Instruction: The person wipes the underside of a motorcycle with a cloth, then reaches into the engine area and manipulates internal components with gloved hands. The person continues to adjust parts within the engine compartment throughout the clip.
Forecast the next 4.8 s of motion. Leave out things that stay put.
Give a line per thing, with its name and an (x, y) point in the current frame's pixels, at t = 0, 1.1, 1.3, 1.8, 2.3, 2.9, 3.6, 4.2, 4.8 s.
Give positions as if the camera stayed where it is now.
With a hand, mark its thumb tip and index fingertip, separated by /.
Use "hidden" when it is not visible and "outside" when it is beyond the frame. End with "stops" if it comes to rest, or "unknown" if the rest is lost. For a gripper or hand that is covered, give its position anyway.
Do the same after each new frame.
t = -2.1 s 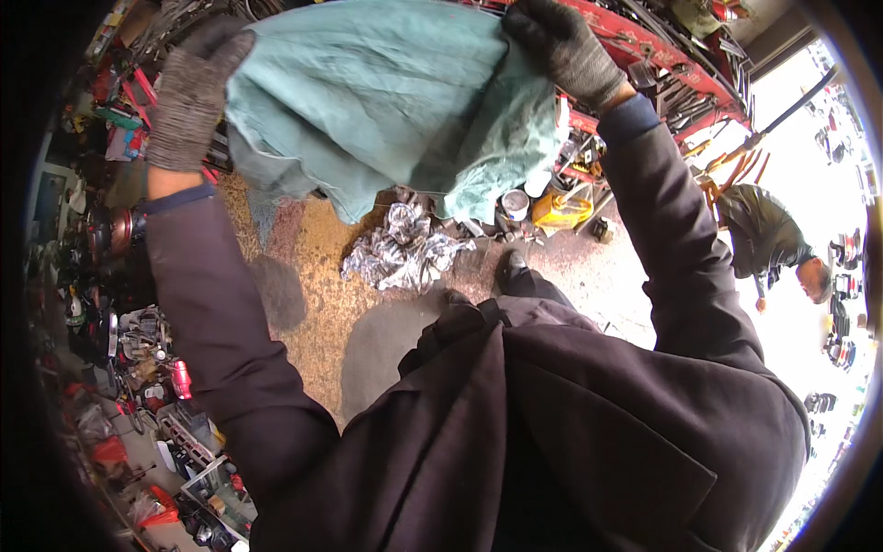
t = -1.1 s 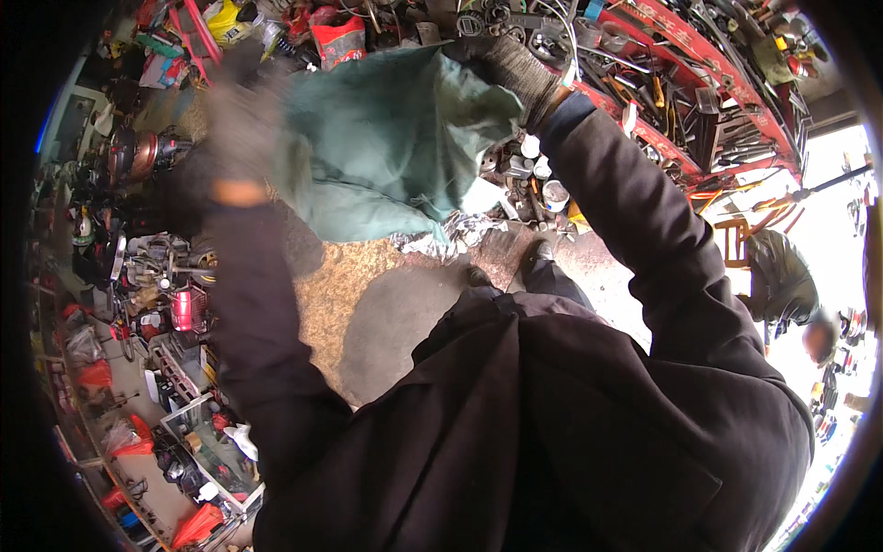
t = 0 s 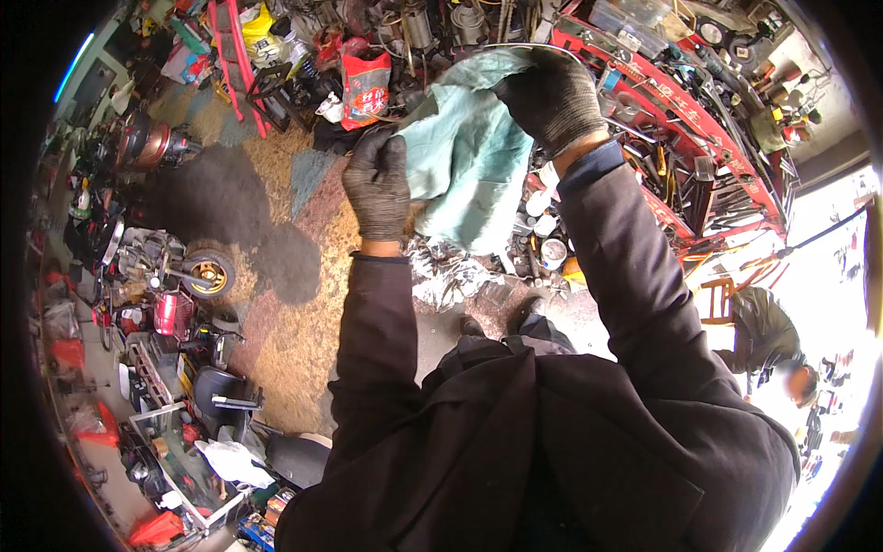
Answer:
teal cloth rag: (466, 152) (511, 212) (516, 207) (517, 170) (478, 162) (498, 191) (604, 233) (701, 399) (646, 411)
large teal cloth piece: hidden hidden hidden hidden hidden hidden (524, 232) (399, 210) (493, 336)
left hand: (398, 140)/(395, 133) (492, 167)/(487, 165) (498, 165)/(496, 161) (504, 139)/(501, 141) (432, 108)/(429, 112) (326, 97)/(324, 88) (498, 203)/(500, 197) (402, 168)/(401, 146) (595, 358)/(615, 334)
right hand: (488, 85)/(498, 73) (507, 174)/(504, 162) (507, 169)/(507, 161) (510, 131)/(503, 138) (535, 161)/(533, 166) (675, 292)/(675, 288) (711, 225)/(690, 207) (743, 407)/(734, 396) (692, 464)/(689, 442)

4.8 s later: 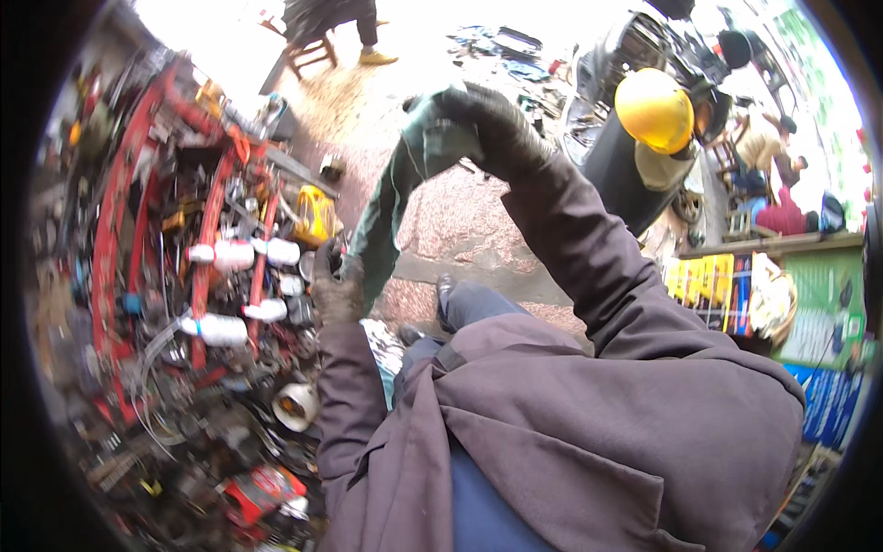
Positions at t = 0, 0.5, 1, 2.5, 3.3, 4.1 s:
teal cloth rag: (400, 179) (500, 108) (534, 46) (626, 87) (618, 115) (607, 110)
left hand: (368, 257)/(336, 237) (447, 126)/(454, 126) (514, 48)/(516, 54) (559, 73)/(556, 78) (548, 75)/(545, 79) (547, 77)/(543, 82)
right hand: (446, 94)/(419, 105) (545, 70)/(538, 78) (518, 61)/(540, 50) (628, 84)/(634, 94) (603, 97)/(603, 100) (605, 111)/(607, 112)

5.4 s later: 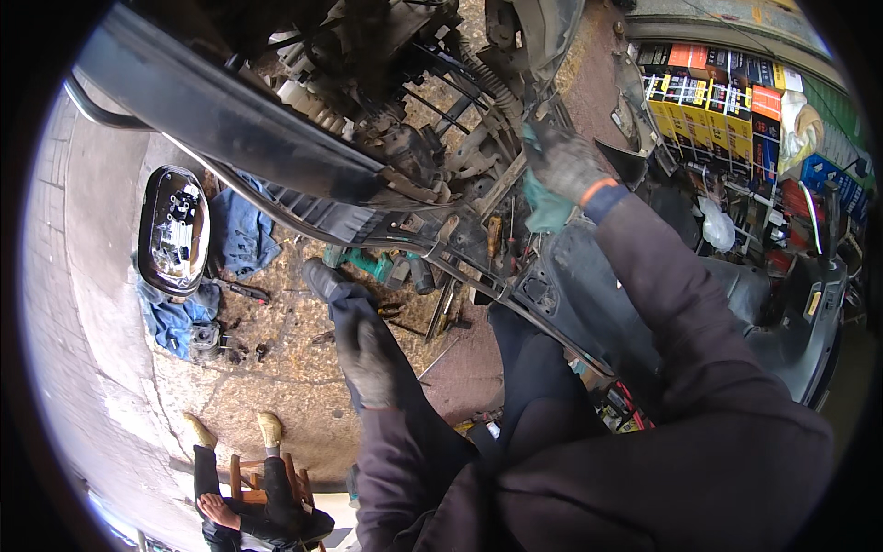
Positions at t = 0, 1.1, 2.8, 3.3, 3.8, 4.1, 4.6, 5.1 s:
teal cloth rag: (544, 193) hidden (431, 109) (467, 125) (516, 140) (486, 146) hidden hidden
left hand: (365, 319)/(360, 304) (328, 204)/(315, 199) unknown
right hand: (526, 151)/(523, 127) (397, 101)/(390, 98) (420, 68)/(403, 52) (438, 99)/(433, 93) (522, 124)/(512, 114) (478, 110)/(481, 114) (387, 86)/(389, 74) (452, 128)/(451, 125)

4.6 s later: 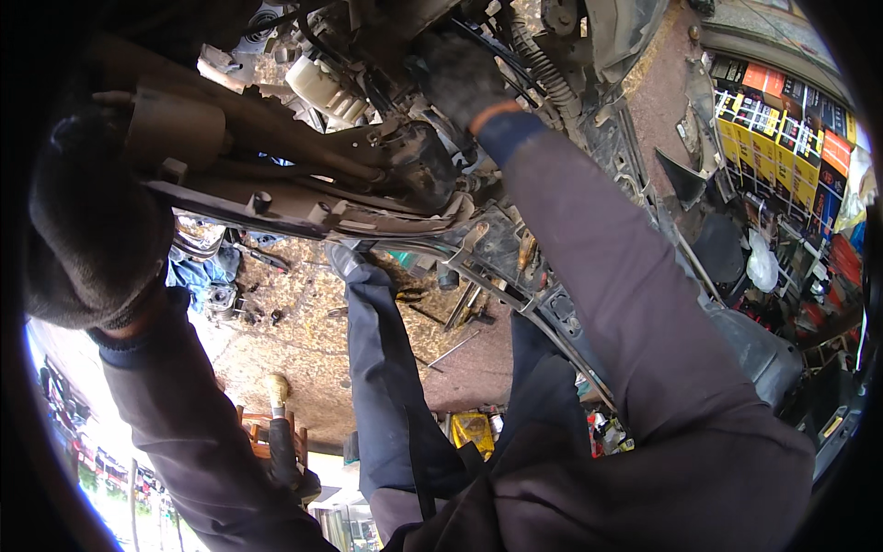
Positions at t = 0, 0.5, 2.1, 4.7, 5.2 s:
left hand: (100, 183)/(90, 153) (112, 127)/(103, 95) (91, 130)/(89, 75) unknown
right hand: (421, 66)/(426, 52) (495, 123)/(494, 117) (438, 92)/(432, 85) (531, 319)/(539, 310) (485, 353)/(490, 344)

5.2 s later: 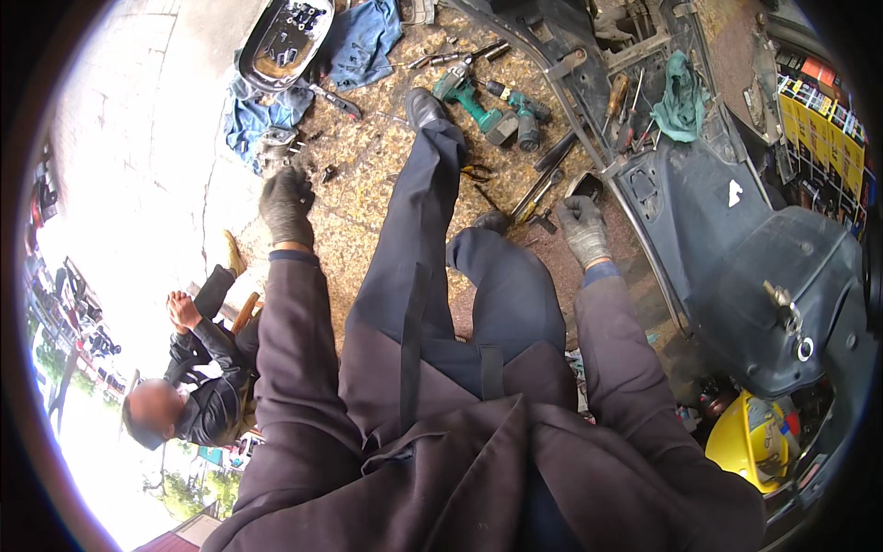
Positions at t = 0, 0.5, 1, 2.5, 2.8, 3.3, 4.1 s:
teal cloth rag: (679, 99) (679, 99) (720, 115) (597, 368) (614, 459) (678, 457) (784, 381)
black and red utility knife: (335, 101) (332, 102) (330, 102) hidden (621, 498) (658, 466) (792, 378)
left hand: (288, 165)/(292, 165) (332, 132)/(333, 138) (342, 105)/(317, 115) (566, 486)/(559, 481) (602, 507)/(610, 495) (647, 475)/(643, 468) (782, 392)/(783, 387)
right hand: (562, 211)/(568, 206) (608, 253)/(615, 246) (724, 145)/(737, 140) (657, 404)/(661, 381) (633, 472)/(640, 461) (673, 473)/(679, 465) (780, 392)/(786, 381)

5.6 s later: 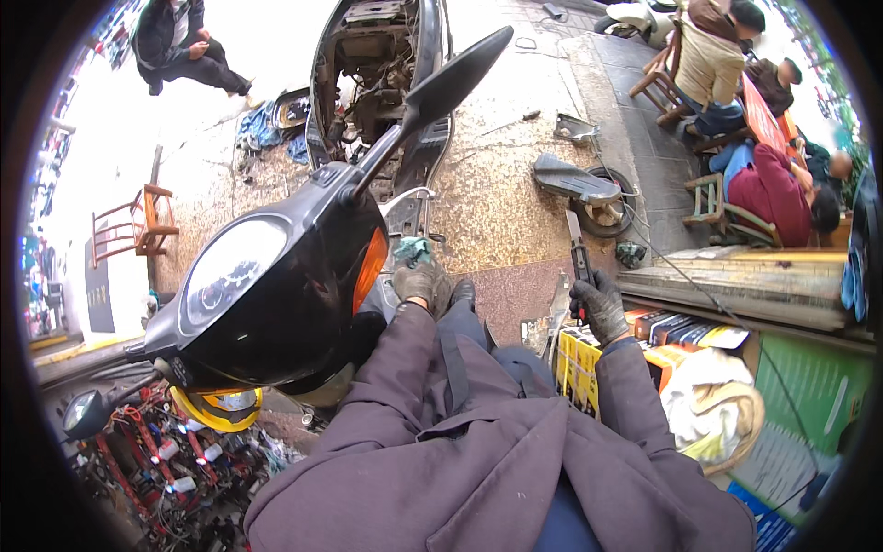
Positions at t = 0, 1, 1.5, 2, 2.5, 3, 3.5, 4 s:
teal cloth rag: (411, 253) (391, 253) (382, 254) stops
black and red utility knife: (579, 259) (483, 53) (430, 60) (389, 66) (364, 95) hidden hidden hidden
left hand: (420, 262)/(410, 260) (382, 142)/(370, 151) (392, 164)/(388, 166) (420, 217)/(409, 215) (434, 212)/(416, 223) (399, 143)/(404, 144) (405, 153)/(409, 154) (424, 141)/(426, 141)
right hand: (577, 282)/(578, 280) (501, 65)/(503, 66) (444, 63)/(443, 65) (402, 64)/(399, 65) (375, 90)/(372, 90) (382, 108)/(378, 113) (388, 102)/(384, 109) (370, 99)/(372, 99)

